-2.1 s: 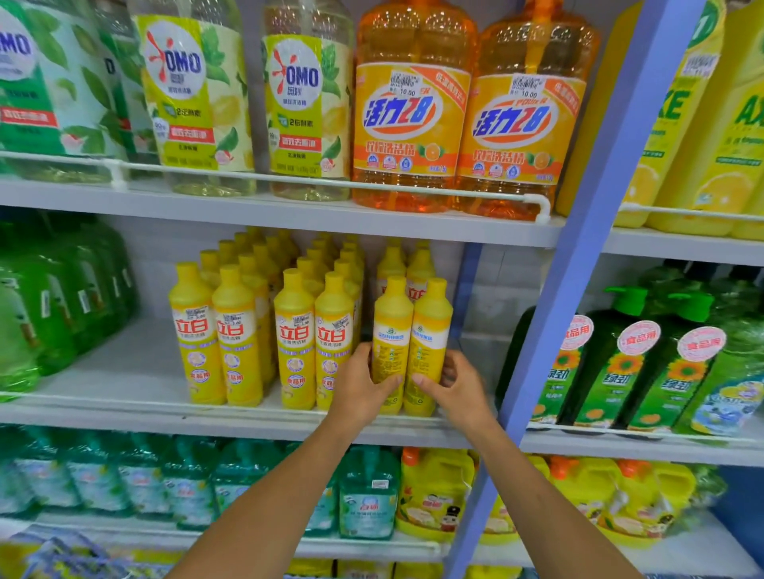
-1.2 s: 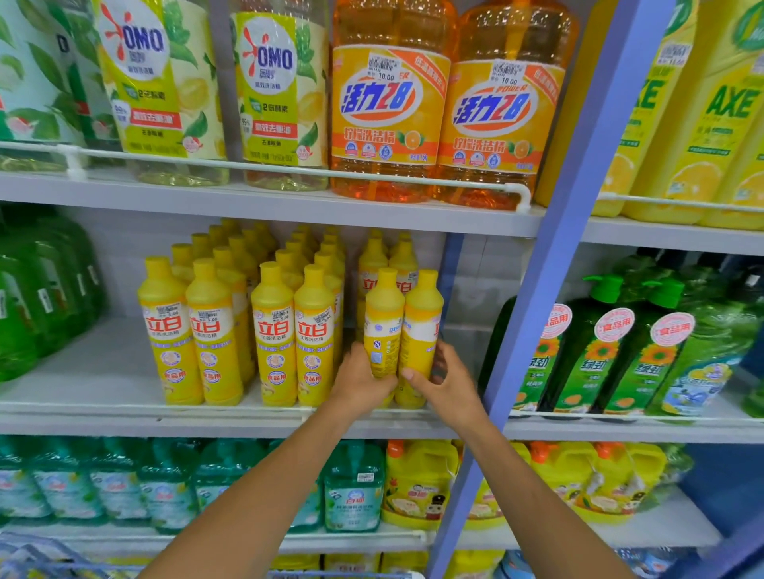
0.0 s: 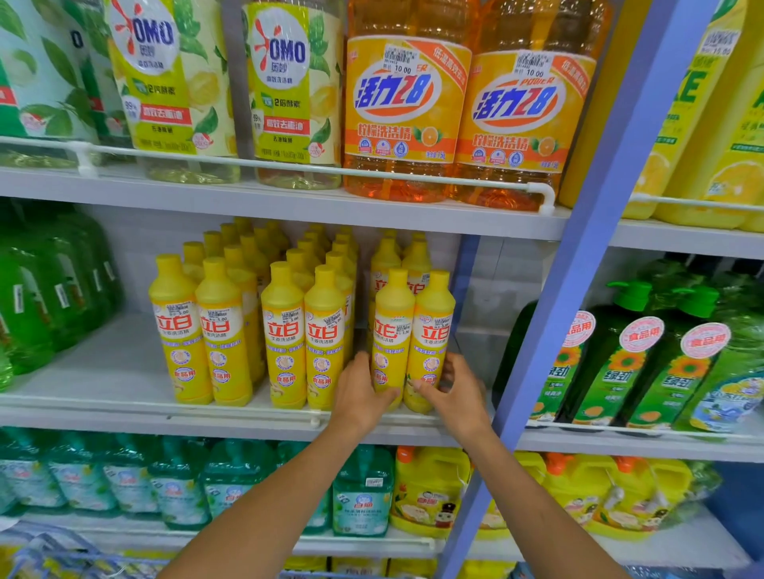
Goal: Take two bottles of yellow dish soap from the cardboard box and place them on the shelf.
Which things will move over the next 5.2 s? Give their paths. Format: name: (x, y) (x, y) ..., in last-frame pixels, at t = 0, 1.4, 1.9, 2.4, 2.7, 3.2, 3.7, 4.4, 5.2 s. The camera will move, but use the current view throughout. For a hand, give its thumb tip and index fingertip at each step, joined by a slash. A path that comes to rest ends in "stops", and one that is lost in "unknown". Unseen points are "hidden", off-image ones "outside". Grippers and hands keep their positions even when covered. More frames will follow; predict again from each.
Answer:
yellow dish soap bottle: (392, 334) (386, 305) (385, 304) (385, 301) (384, 305) (384, 305) (384, 305) hidden hidden
yellow dish soap bottle: (429, 340) (417, 308) (417, 308) (416, 306) (415, 308) (415, 308) (415, 308) hidden hidden
left hand: (399, 392)/(378, 366) (398, 346)/(370, 339) (397, 348)/(369, 341) (398, 346)/(369, 341) (403, 354)/(380, 353) (284, 470)/(271, 413) outside/(33, 571) outside outside
right hand: (411, 384)/(433, 360) (398, 346)/(420, 334) (396, 346)/(417, 335) (398, 343)/(417, 334) (410, 358)/(426, 342) (309, 454)/(346, 398) outside/(121, 528) outside outside

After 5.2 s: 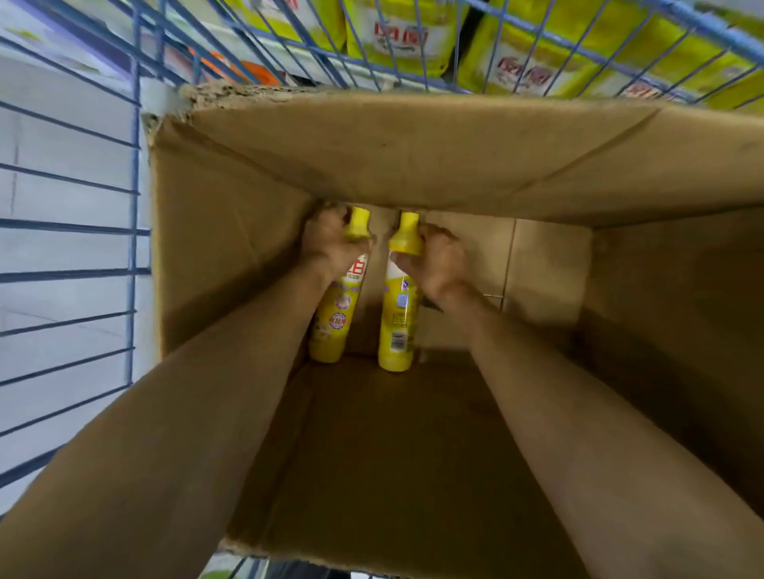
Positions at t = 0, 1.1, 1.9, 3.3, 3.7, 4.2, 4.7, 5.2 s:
yellow dish soap bottle: (340, 290) (567, 360) hidden hidden hidden hidden hidden hidden
yellow dish soap bottle: (400, 295) outside hidden hidden hidden hidden hidden hidden
left hand: (377, 245)/(355, 229) outside unknown

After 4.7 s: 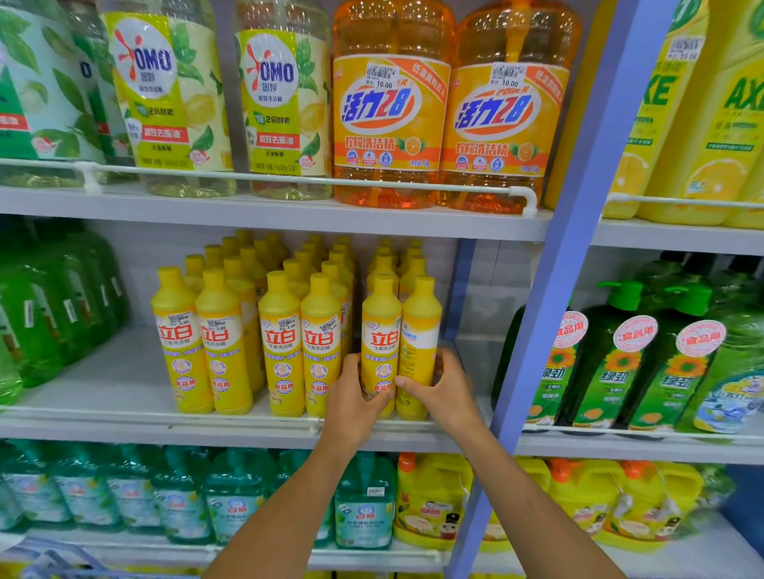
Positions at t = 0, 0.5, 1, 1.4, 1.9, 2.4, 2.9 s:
left hand: (393, 390)/(370, 362) (393, 389)/(371, 364) (397, 383)/(373, 355) (396, 375)/(369, 348) stops

